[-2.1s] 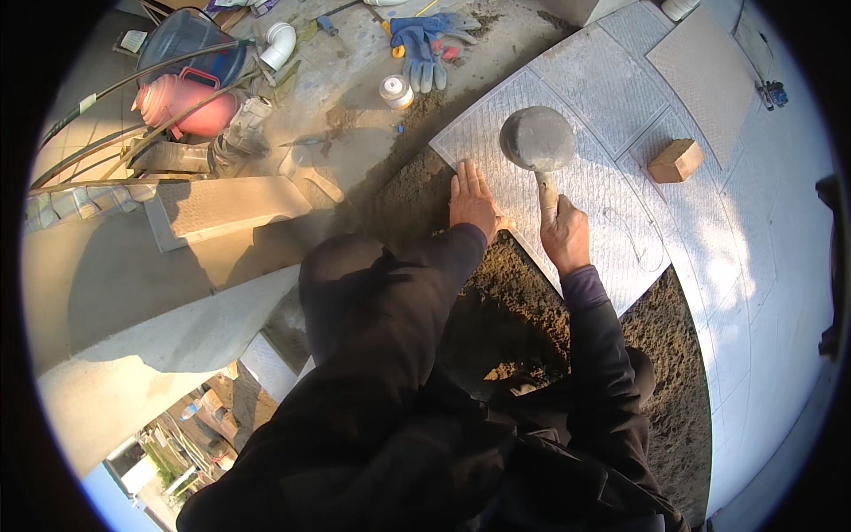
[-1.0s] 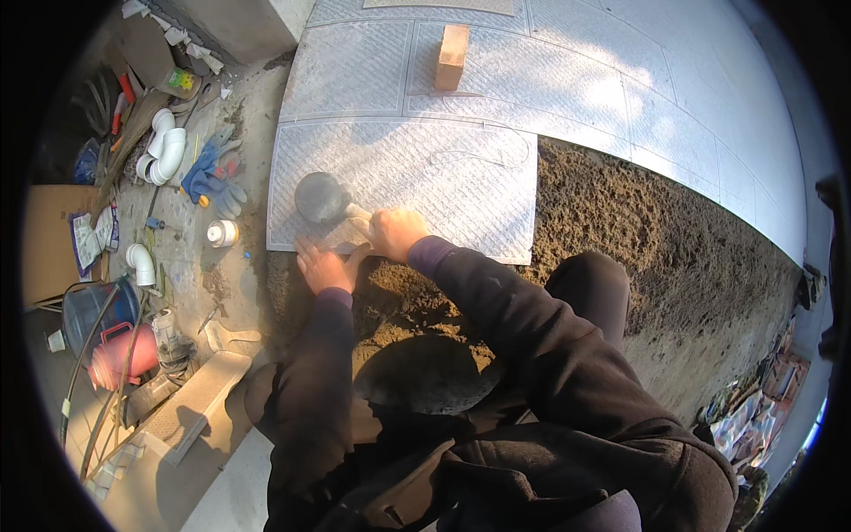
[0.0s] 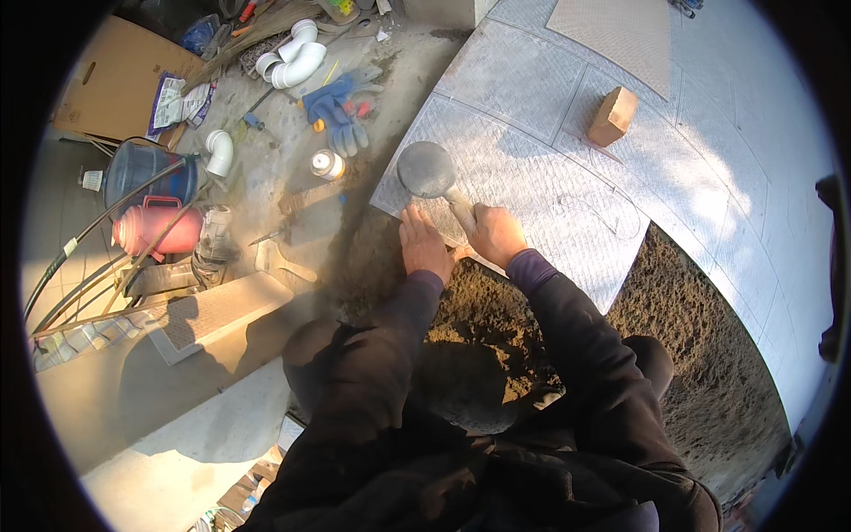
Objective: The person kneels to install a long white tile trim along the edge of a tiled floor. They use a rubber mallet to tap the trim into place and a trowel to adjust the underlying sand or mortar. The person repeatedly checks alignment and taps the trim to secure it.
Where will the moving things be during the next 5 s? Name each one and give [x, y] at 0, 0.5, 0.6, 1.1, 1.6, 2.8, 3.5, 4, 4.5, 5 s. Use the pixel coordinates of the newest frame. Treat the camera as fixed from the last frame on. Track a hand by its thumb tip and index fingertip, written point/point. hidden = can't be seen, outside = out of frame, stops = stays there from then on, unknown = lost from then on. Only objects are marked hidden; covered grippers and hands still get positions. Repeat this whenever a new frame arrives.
rubber mallet with wooden handle: [433, 178] [460, 205] [477, 245] [467, 339] [484, 305] [485, 400] [491, 389] [492, 400] stops
long white trim bar: hidden hidden hidden hidden hidden hidden hidden [327, 418] [327, 418] [310, 323]
left hand: [458, 248]/[418, 211] [461, 245]/[419, 207] [447, 249]/[417, 204] [446, 239]/[424, 203] [449, 236]/[425, 200] [407, 210]/[379, 180] [361, 397]/[362, 379] [316, 457]/[301, 448] [358, 439]/[356, 431] [322, 381]/[292, 353]
right hand: [456, 212]/[477, 226] [496, 234]/[521, 236] [519, 270]/[548, 266] [519, 348]/[525, 338] [522, 323]/[545, 316] [519, 414]/[535, 404] [526, 422]/[541, 408] [493, 388]/[513, 376] [396, 397]/[410, 382] [343, 425]/[332, 409]

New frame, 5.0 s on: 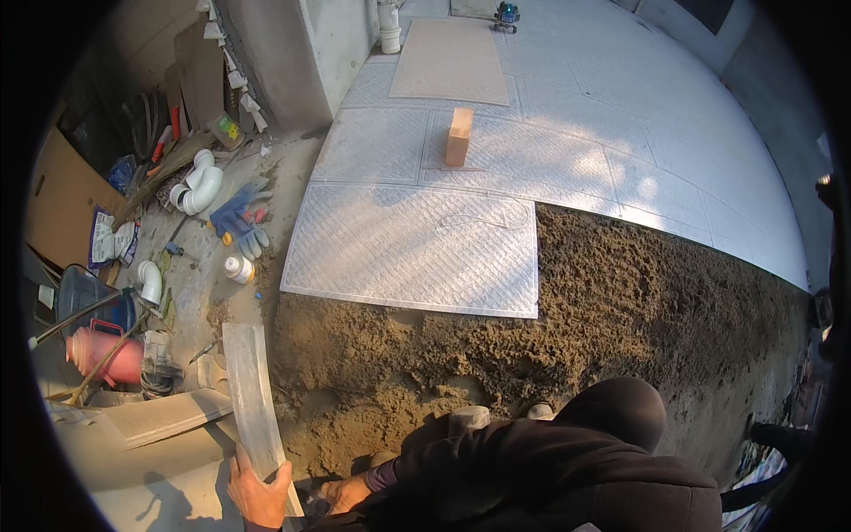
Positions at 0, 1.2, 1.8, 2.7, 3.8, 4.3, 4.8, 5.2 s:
long white trim bar: [257, 419] [292, 303] [293, 292] [302, 308] [298, 275] [305, 280] stops
left hand: [279, 468]/[241, 445] [285, 474]/[266, 482] [300, 325]/[278, 331] [313, 365]/[272, 349] [296, 450]/[274, 440] [299, 477]/[288, 472] stops
right hand: [329, 522]/[314, 511] [293, 317]/[301, 322] [320, 317]/[319, 330] [402, 441]/[407, 429] [388, 426]/[380, 412] [324, 305]/[303, 277] stops

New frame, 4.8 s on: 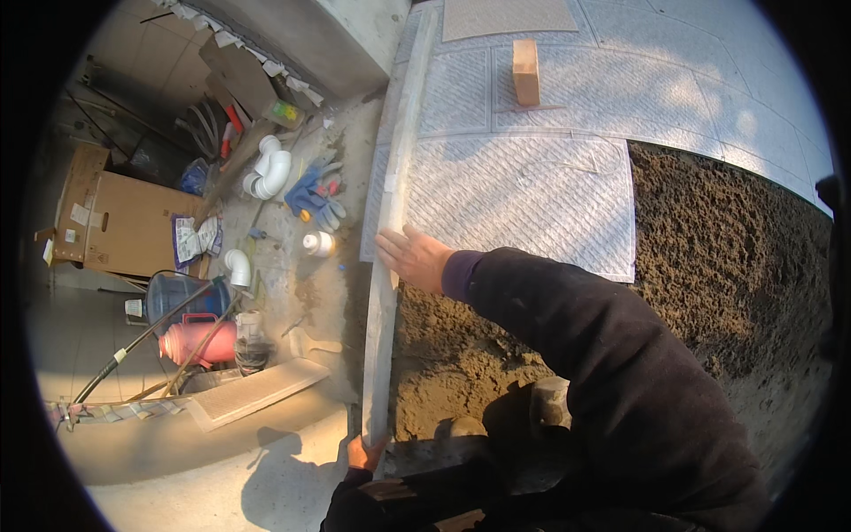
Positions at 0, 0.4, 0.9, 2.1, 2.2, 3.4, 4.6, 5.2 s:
long white trim bar: [387, 250] [387, 251] [387, 270] [345, 266] [344, 258] [350, 372] stops
notched trowel: hidden hidden hidden hidden hidden outside [770, 409] [456, 235]
left hand: [386, 437]/[375, 431] [386, 438]/[374, 432] [387, 415]/[366, 405] [351, 401]/[341, 400] [349, 401]/[337, 399] [634, 363]/[641, 345] [604, 411]/[588, 398] outside
right hand: [405, 268]/[380, 245] [408, 271]/[381, 244] [421, 257]/[394, 236] [581, 418]/[595, 402] [582, 422]/[596, 406] outside [773, 429]/[771, 439] [452, 223]/[489, 221]

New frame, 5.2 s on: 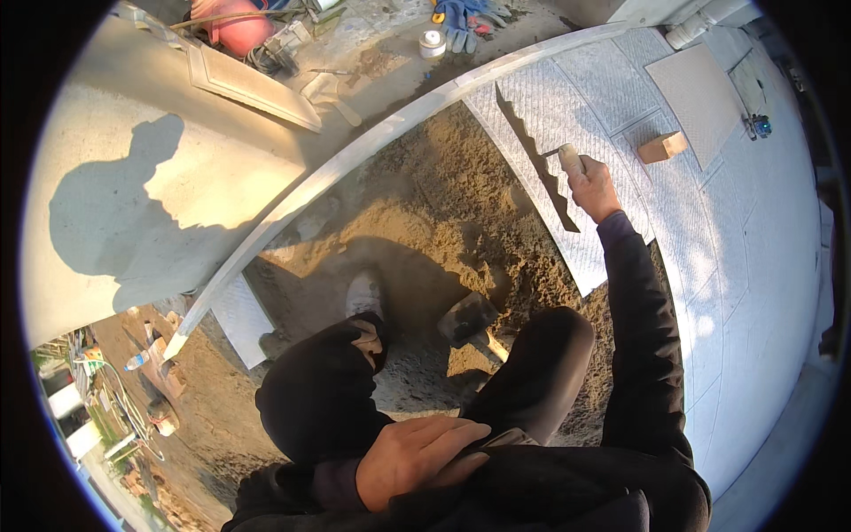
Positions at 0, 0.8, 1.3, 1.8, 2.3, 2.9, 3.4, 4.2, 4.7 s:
long white trim bar: [386, 133] [386, 133] [386, 133] [386, 133] [386, 131] [381, 109] [390, 96] [445, 113] [487, 106]
notched trowel: [545, 157] [532, 163] [582, 268] [607, 329] [556, 233] [533, 185] [498, 152] [505, 278] [546, 333]
left hand: [479, 455]/[483, 422] [448, 484]/[451, 463] [481, 488]/[487, 466] [477, 478]/[481, 456] [363, 152]/[338, 126] [362, 138]/[341, 133] [355, 135]/[335, 133] [392, 155]/[369, 148] [424, 142]/[402, 134]
right hand: [564, 153]/[572, 176] [532, 146]/[538, 146] [588, 255]/[593, 256] [614, 324]/[621, 328] [561, 225]/[574, 237] [537, 178]/[550, 190] [503, 144]/[508, 144] [529, 298]/[550, 291] [522, 359]/[535, 348]

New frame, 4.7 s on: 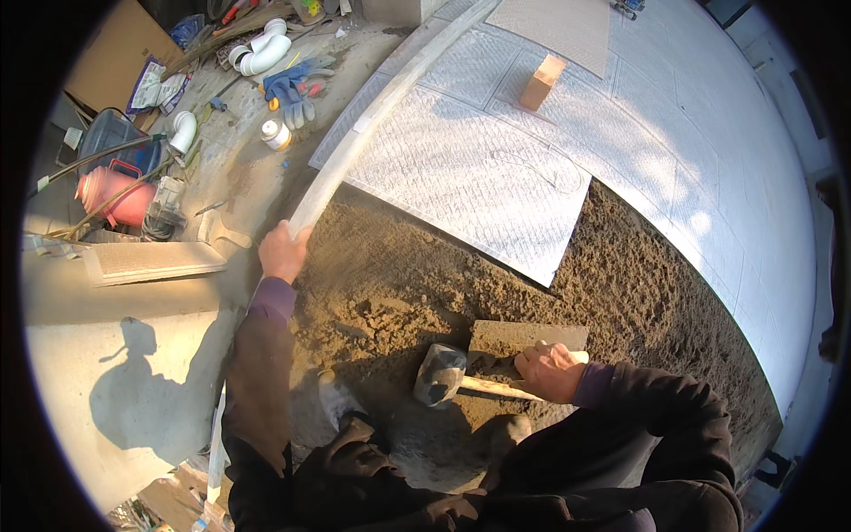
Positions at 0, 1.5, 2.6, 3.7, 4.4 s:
rubber mallet with wooden handle: [449, 378] [446, 362] [412, 138] [401, 102] [400, 144]
long white trim bar: [339, 162] [298, 189] stops
notched trowel: [532, 343] [509, 345] stops
left hand: [309, 229]/[289, 232] [394, 203]/[374, 166] [412, 208]/[358, 175] [412, 207]/[359, 174] [411, 209]/[364, 184]
right hand: [519, 384]/[526, 366] [476, 402]/[491, 408] [435, 186]/[455, 198] [429, 142]/[458, 158] [424, 175]/[448, 184]

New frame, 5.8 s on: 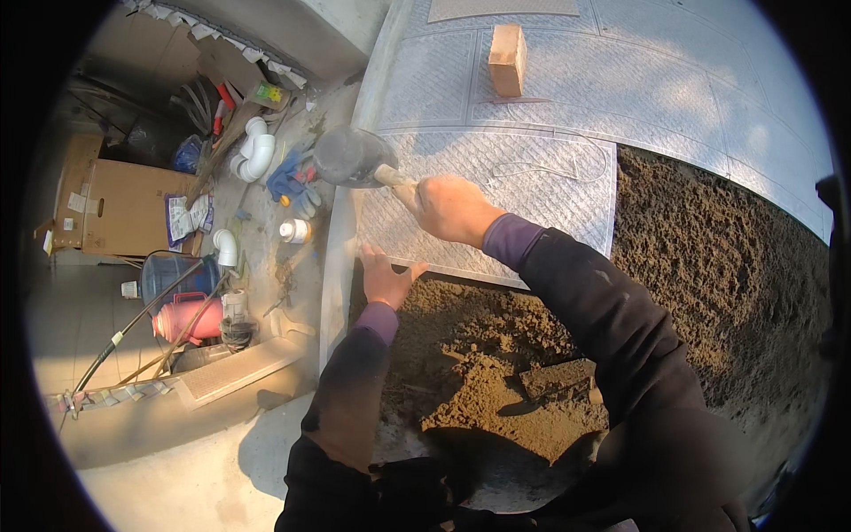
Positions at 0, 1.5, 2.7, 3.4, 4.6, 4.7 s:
rubber mallet with wooden handle: [362, 161] [382, 194] [394, 301] [376, 317] [376, 160] [379, 167]
left hand: [425, 266]/[371, 246] [431, 262]/[383, 251] [328, 290]/[327, 279] [337, 295]/[327, 277] [346, 277]/[326, 280] [345, 277]/[325, 279]
right hand: [403, 202]/[431, 211] [417, 225]/[418, 214] [424, 353]/[442, 363] [409, 365]/[432, 373] [415, 192]/[397, 165] [413, 196]/[396, 170]

